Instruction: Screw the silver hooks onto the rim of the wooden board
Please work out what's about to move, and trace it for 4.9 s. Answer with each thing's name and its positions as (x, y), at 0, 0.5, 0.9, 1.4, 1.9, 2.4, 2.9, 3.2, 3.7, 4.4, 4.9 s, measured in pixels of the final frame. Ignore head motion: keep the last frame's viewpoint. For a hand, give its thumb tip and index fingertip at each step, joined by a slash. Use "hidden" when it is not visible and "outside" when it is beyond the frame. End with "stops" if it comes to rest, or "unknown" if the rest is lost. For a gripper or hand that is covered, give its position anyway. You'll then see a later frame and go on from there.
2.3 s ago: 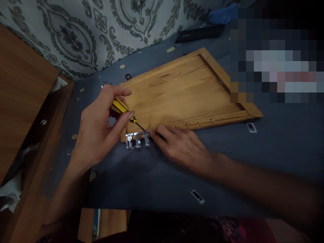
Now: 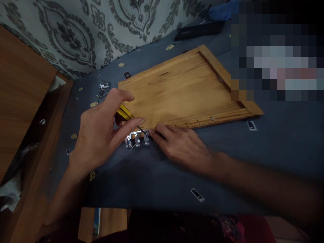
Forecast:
yellow and black screwdriver: (128, 115) (127, 116) (125, 118) (123, 118) (122, 118) (123, 117) (123, 115) (122, 115) (117, 113) (122, 117) (125, 119)
left hand: (141, 117)/(137, 103) (139, 119)/(135, 102) (135, 120)/(135, 100) (130, 119)/(133, 103) (126, 116)/(129, 93) (129, 117)/(132, 96) (135, 114)/(133, 99) (133, 113)/(129, 93) (126, 110)/(124, 88) (132, 115)/(132, 96) (137, 116)/(133, 98)

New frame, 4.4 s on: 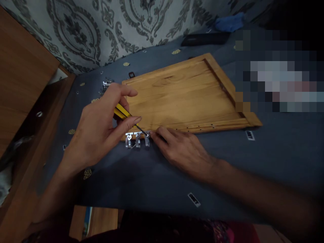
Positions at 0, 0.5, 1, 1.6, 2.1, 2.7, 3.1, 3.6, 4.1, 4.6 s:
left hand: (137, 116)/(140, 96) (142, 117)/(140, 98) (140, 117)/(140, 90) (134, 120)/(137, 87) (133, 118)/(136, 86) (143, 118)/(143, 97) (137, 116)/(140, 96) (143, 119)/(142, 98) (136, 118)/(141, 92) (134, 117)/(142, 92)

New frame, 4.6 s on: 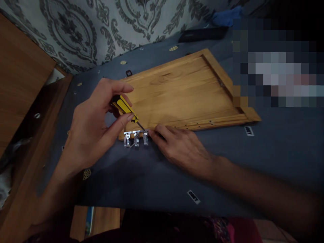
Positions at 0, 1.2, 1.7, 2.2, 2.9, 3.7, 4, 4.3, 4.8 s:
left hand: (131, 116)/(137, 90) (133, 119)/(143, 84) (137, 118)/(142, 90) (135, 110)/(136, 101) (131, 113)/(136, 96) (128, 113)/(132, 94) (131, 112)/(134, 96) (132, 114)/(134, 98) (139, 112)/(141, 102)

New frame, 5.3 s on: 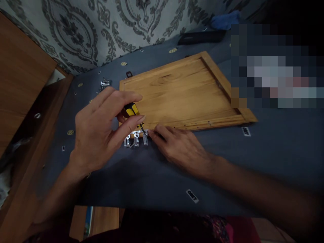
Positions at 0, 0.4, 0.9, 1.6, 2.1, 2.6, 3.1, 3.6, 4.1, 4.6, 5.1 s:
yellow and black screwdriver: (136, 115) (131, 115) (135, 117) (135, 116) (131, 116) (133, 115) (132, 117) (130, 115) (129, 114) (131, 115) (133, 115)
left hand: (141, 113)/(145, 101) (135, 115)/(138, 101) (140, 117)/(146, 107) (138, 117)/(144, 106) (133, 119)/(143, 102) (138, 115)/(139, 102) (136, 117)/(144, 104) unknown

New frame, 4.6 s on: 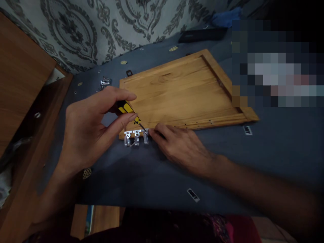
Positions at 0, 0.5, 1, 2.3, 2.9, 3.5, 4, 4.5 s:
yellow and black screwdriver: (131, 113) (133, 113) (128, 111) (132, 116) (132, 117) (132, 116) (132, 116) (121, 110)
left hand: (134, 114)/(141, 98) (134, 111)/(143, 99) (129, 111)/(138, 96) (139, 115)/(138, 105) (132, 119)/(145, 103) (134, 115)/(140, 98) (132, 115)/(142, 108) (118, 105)/(127, 87)

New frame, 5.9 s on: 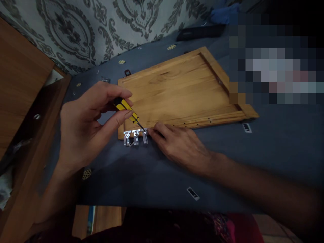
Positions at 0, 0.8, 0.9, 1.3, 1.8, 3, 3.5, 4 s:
left hand: (130, 112)/(138, 93) (128, 112)/(139, 94) (125, 111)/(135, 89) (128, 110)/(134, 94) (131, 109)/(132, 95) (141, 116)/(145, 107) (137, 113)/(144, 100) (131, 115)/(138, 103)

